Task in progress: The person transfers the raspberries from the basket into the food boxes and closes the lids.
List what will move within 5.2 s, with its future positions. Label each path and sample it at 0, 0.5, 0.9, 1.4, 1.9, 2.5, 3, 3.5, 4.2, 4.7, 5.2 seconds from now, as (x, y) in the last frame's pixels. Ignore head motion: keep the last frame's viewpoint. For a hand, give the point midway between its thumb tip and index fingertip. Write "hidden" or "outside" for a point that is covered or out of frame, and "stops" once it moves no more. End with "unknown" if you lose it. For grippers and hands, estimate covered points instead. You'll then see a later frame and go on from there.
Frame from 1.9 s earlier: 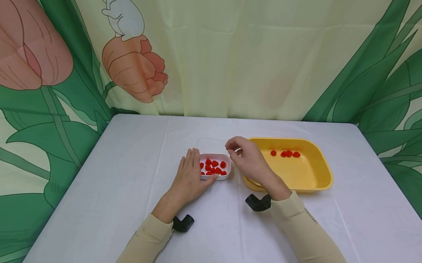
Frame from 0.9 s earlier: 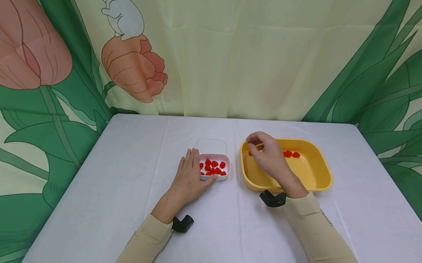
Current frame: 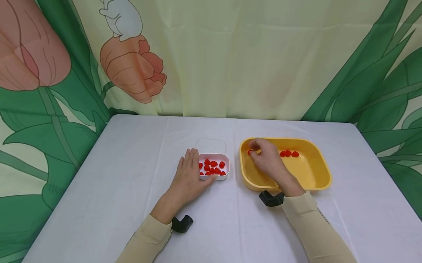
red raspberry: (250, 153) (250, 153) (251, 153) (251, 155) (251, 156) (251, 154) (250, 153) (247, 152) (232, 152) (223, 155) (215, 162)
right hand: (252, 150) (251, 154) (252, 155) (252, 158) (252, 159) (251, 155) (251, 152) (248, 150) (232, 152) (223, 156) (215, 161)

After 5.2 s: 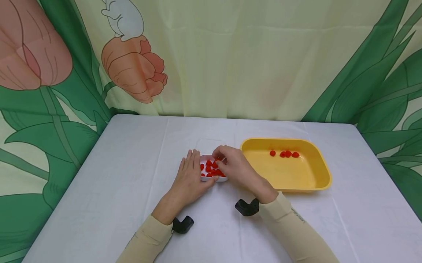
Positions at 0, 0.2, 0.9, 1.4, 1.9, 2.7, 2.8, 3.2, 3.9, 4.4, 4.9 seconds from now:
right hand: (216, 161) (215, 163) (220, 157) (233, 150) (248, 146) (269, 146) (271, 146) (280, 147) (277, 153) (276, 156) (275, 157)

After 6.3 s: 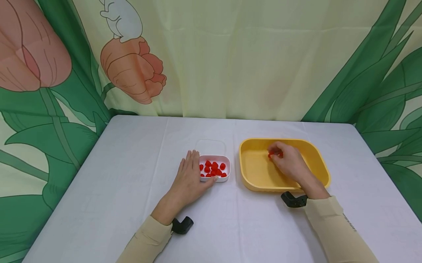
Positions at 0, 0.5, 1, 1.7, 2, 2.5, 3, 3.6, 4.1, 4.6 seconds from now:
red raspberry: (270, 156) (266, 152) (263, 150) (252, 151) (246, 152) (234, 153) (224, 158) (210, 161) (209, 162) (205, 166)
right hand: (273, 154) (270, 150) (266, 149) (254, 149) (246, 150) (235, 153) (224, 158) (213, 161) (211, 161) (214, 159)

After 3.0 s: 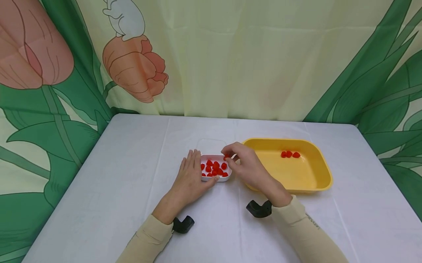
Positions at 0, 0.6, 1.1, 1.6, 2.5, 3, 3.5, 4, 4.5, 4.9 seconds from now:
red raspberry: (226, 158) (212, 161) (210, 162) (207, 166) stops
right hand: (226, 158) (215, 161) (213, 160) (216, 158) (247, 148) (263, 147) (278, 148) (286, 151) (288, 153) (287, 155)

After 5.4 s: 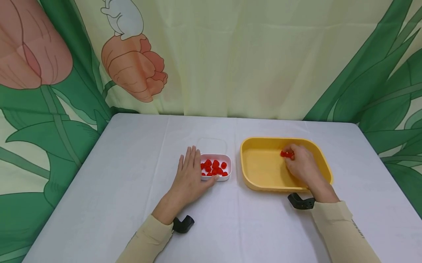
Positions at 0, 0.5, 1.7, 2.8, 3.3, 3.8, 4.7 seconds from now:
red raspberry: (289, 155) (289, 156) (288, 154) (278, 151) (274, 150) (268, 149) (252, 150)
right hand: (288, 157) (291, 159) (290, 155) (280, 151) (275, 150) (270, 150) (254, 150)

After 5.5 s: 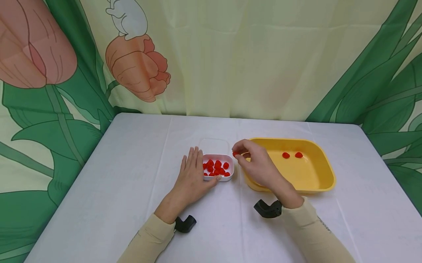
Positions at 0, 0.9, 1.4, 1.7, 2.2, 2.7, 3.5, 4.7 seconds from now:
red raspberry: (235, 154) (222, 157) (223, 163) stops
right hand: (236, 155) (223, 158) (222, 158) (223, 156) (231, 151) (240, 149) (258, 147) (281, 149)

